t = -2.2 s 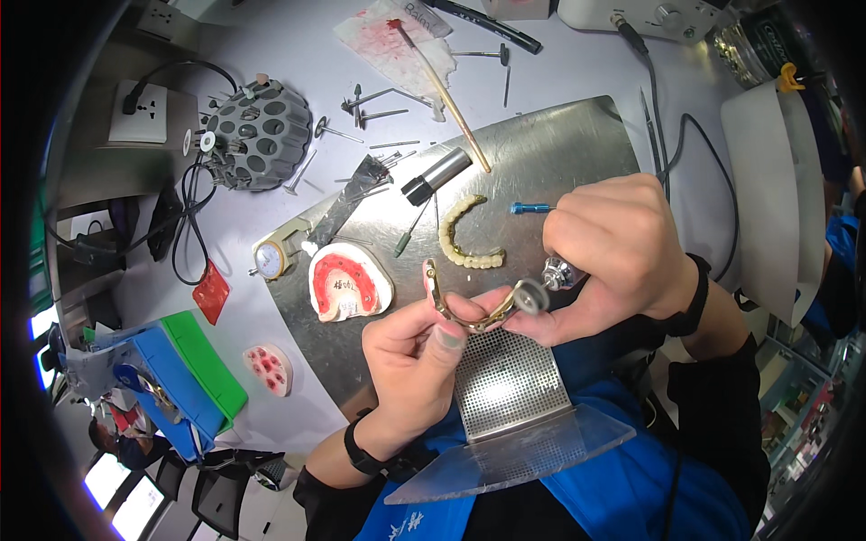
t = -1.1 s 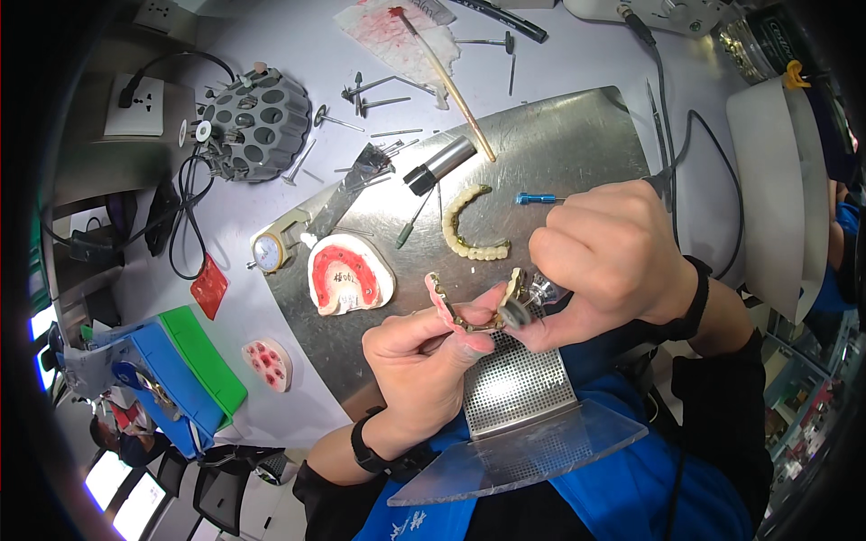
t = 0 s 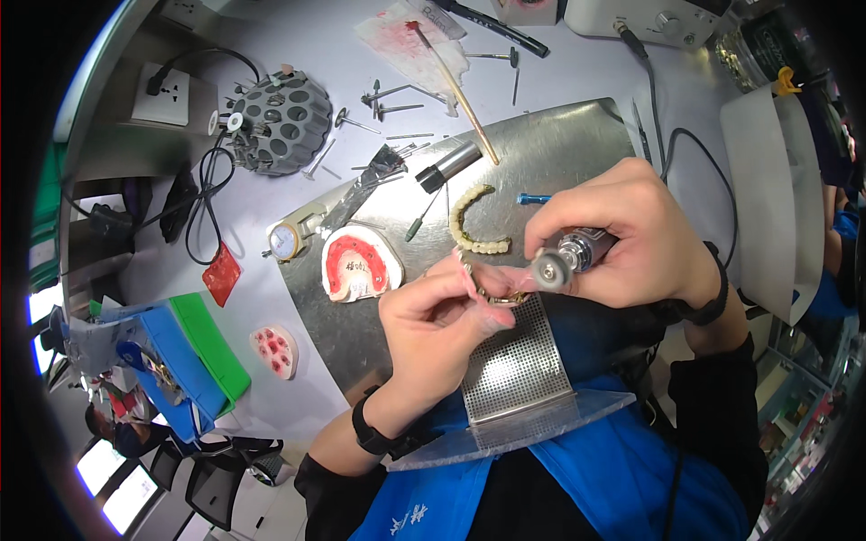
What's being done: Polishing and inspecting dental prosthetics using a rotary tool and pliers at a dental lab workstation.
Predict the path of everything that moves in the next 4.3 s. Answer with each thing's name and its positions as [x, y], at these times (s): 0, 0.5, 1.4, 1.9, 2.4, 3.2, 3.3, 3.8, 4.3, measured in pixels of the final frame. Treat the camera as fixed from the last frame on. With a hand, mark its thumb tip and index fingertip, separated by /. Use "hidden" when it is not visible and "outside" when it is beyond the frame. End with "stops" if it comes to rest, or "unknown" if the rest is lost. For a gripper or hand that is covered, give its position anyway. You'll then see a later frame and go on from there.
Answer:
gold metal dental arch framework: [498, 300] [509, 308] [515, 293] stops
rotary handpiece with polishing wheel: [585, 248] [586, 230] [559, 273] [553, 279] [554, 277] [555, 275] [551, 281] [549, 288] [549, 294]
left hand: [512, 323]/[501, 290] [505, 316]/[501, 274] [503, 319]/[491, 298] [506, 322]/[487, 307] [505, 326]/[491, 304] [501, 331]/[486, 304] [503, 331]/[488, 307] [511, 342]/[495, 325] [514, 338]/[491, 323]
right hand: [539, 279]/[547, 246] [552, 286]/[565, 238] [534, 293]/[590, 244] [537, 296]/[587, 252] unknown

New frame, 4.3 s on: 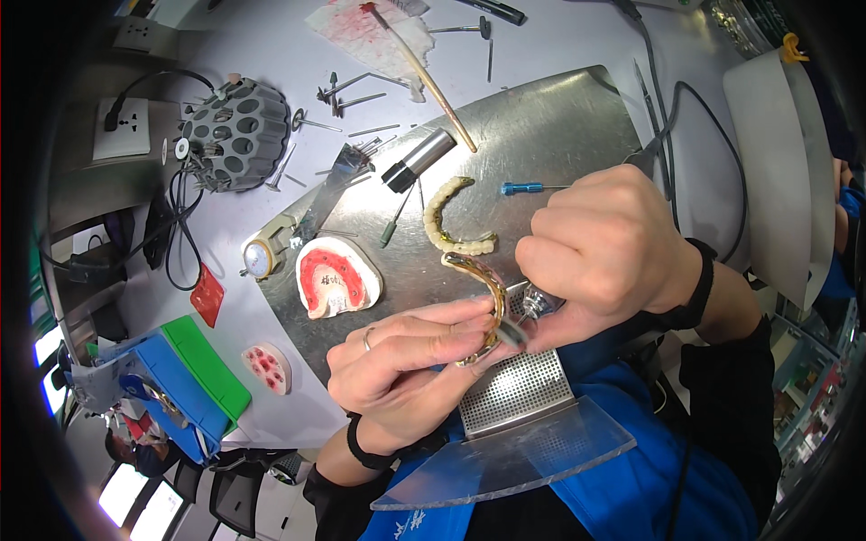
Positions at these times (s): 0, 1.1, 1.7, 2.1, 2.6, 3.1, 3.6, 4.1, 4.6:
rotary handpiece with polishing wheel: [543, 298] [540, 296] [533, 309] [530, 310] [534, 311] [550, 280] [541, 291] [536, 301] [531, 306]
left hand: [504, 349]/[477, 338] [497, 341]/[465, 343] [497, 339]/[462, 346] [497, 337]/[463, 346] [502, 345]/[455, 352] [499, 336]/[468, 334] [495, 349]/[470, 353] [493, 338]/[462, 309] [487, 336]/[453, 275]
right hand: [510, 331]/[584, 264] [505, 348]/[584, 277] [503, 348]/[576, 288] [504, 342]/[573, 288] [502, 355]/[578, 287] [514, 322]/[573, 263] [510, 346]/[583, 272] [504, 339]/[577, 283] [503, 339]/[569, 289]

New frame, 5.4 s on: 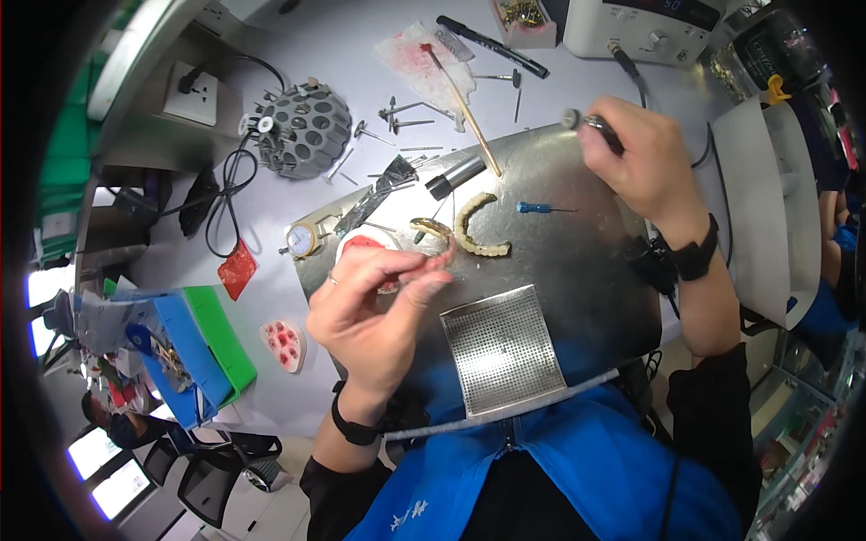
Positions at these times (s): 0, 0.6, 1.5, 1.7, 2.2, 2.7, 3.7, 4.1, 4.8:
gold metal dental arch framework: [441, 231] [358, 226] [213, 446] [521, 471] [847, 266] [841, 217] [840, 202] [840, 197] [844, 171]
rotary handpiece with polishing wheel: [608, 134] [661, 147] stops
dental arch prosthesis with ivory teeth: [461, 230] [635, 224] [825, 234] [841, 231] [845, 232] [833, 201] [821, 176] [824, 176] [845, 173]
left hand: [440, 272]/[417, 255] [354, 235]/[332, 210] [233, 468]/[200, 433] [570, 500]/[470, 414] [848, 259]/[843, 225] [843, 221]/[839, 197] [834, 197]/[832, 179] [840, 202]/[838, 190] [846, 170]/[839, 156]
right hand: [581, 133]/[602, 135] [485, 258]/[479, 239] [838, 277]/[830, 231] [851, 269]/[841, 234] [854, 255]/[845, 231] [843, 218]/[833, 201] [834, 191]/[821, 174] [836, 189]/[824, 172] unknown

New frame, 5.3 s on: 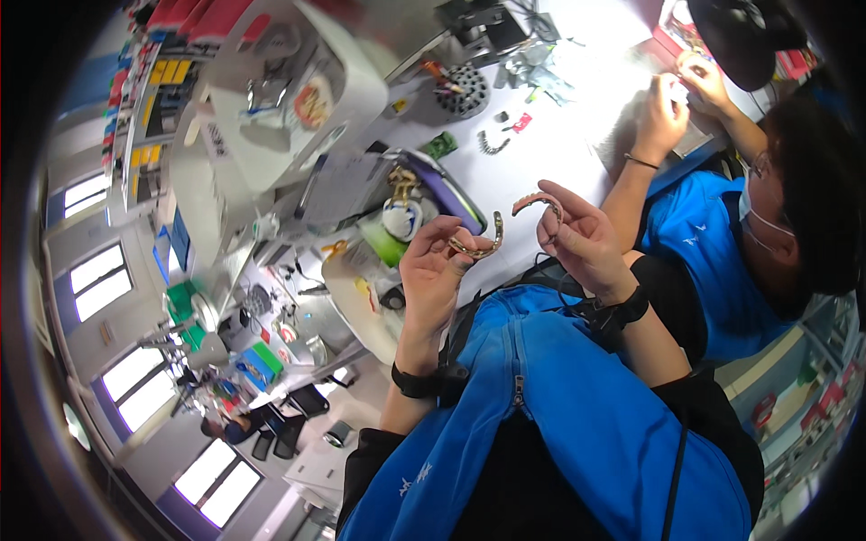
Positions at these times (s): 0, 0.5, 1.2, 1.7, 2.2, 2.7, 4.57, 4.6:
gold metal dental arch framework: [484, 250] [391, 313] [408, 313] [448, 303] [407, 283] [443, 300] [554, 146] [549, 149]
dental arch prosthesis with ivory teeth: [541, 199] [485, 259] [453, 281] [484, 278] [434, 263] [467, 278] [578, 152] [578, 155]
white plastic basket with yellow clip: [365, 298] [365, 298] [365, 298] [387, 297] [397, 300] [413, 318] [385, 271] [384, 270]
left hand: [473, 255]/[459, 219] [389, 325]/[387, 311] [402, 328]/[397, 319] [387, 311]/[377, 293] [383, 331]/[382, 313] [400, 359]/[396, 342] [386, 317]/[380, 300] [386, 317]/[380, 300]
right hand: [564, 230]/[541, 186] [459, 287]/[438, 277] [403, 303]/[409, 313] [434, 294]/[434, 301] [408, 294]/[406, 284] [431, 308]/[426, 315] [565, 164]/[567, 154] [562, 168]/[562, 157]

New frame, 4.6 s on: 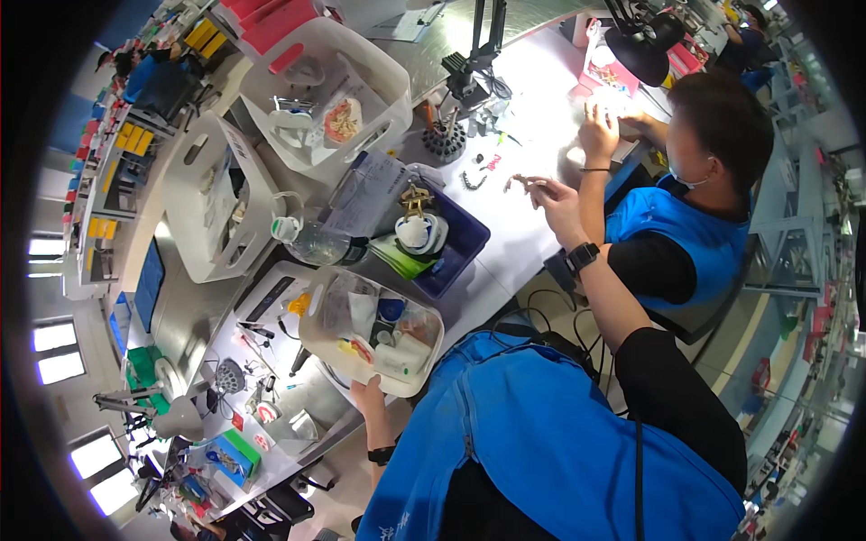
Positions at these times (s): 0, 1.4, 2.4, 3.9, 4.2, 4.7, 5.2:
gold metal dental arch framework: [517, 180] [509, 184] [509, 184] hidden hidden [481, 275] [479, 273]
dental arch prosthesis with ivory teeth: [534, 193] [442, 327] [471, 344] [493, 215] stops
left hand: [378, 377]/[368, 362] [439, 338]/[438, 319] [466, 336]/[473, 328] [458, 314]/[452, 288] [451, 304]/[450, 287] [471, 285]/[470, 262] [478, 286]/[476, 276]
right hand: [532, 190]/[530, 183] [446, 309]/[426, 307] [487, 321]/[470, 323] [507, 189]/[511, 178] [525, 175]/[521, 168] [497, 271]/[478, 263] [472, 276]/[472, 263]

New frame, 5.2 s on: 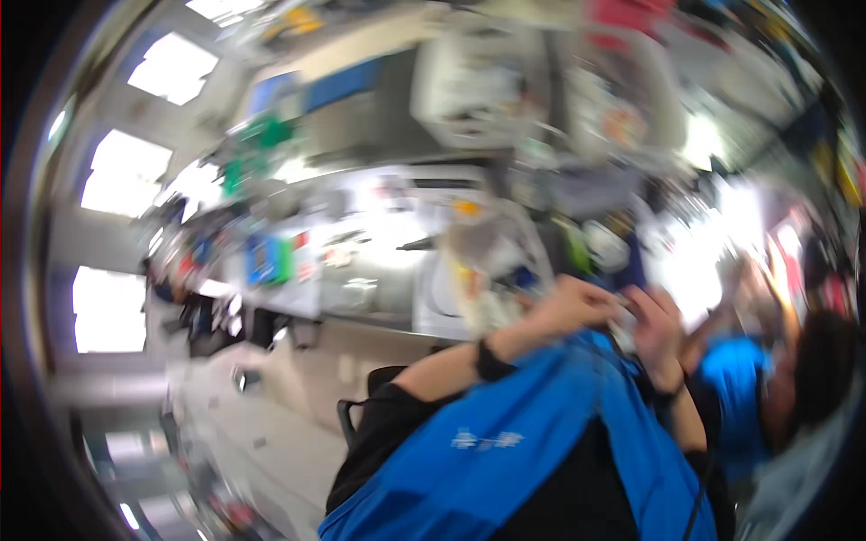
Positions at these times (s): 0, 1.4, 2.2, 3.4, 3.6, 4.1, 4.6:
gold metal dental arch framework: [621, 308] hidden [608, 323] [633, 285] [649, 281] [664, 274] [670, 271]
white plastic basket with yellow clip: [495, 266] [495, 266] [495, 266] [495, 266] [495, 266] [488, 277] [348, 219]
left hand: [617, 316]/[616, 308] [620, 328]/[619, 337] [607, 327]/[614, 319] [467, 286]/[456, 266] [458, 302]/[429, 284] [447, 315]/[447, 314] [313, 264]/[316, 251]
right hand: [624, 306]/[632, 297] [632, 322]/[625, 322] [618, 332]/[620, 326] [638, 286]/[646, 278] [646, 280]/[656, 272] [667, 283]/[674, 277] [659, 317]/[666, 309]

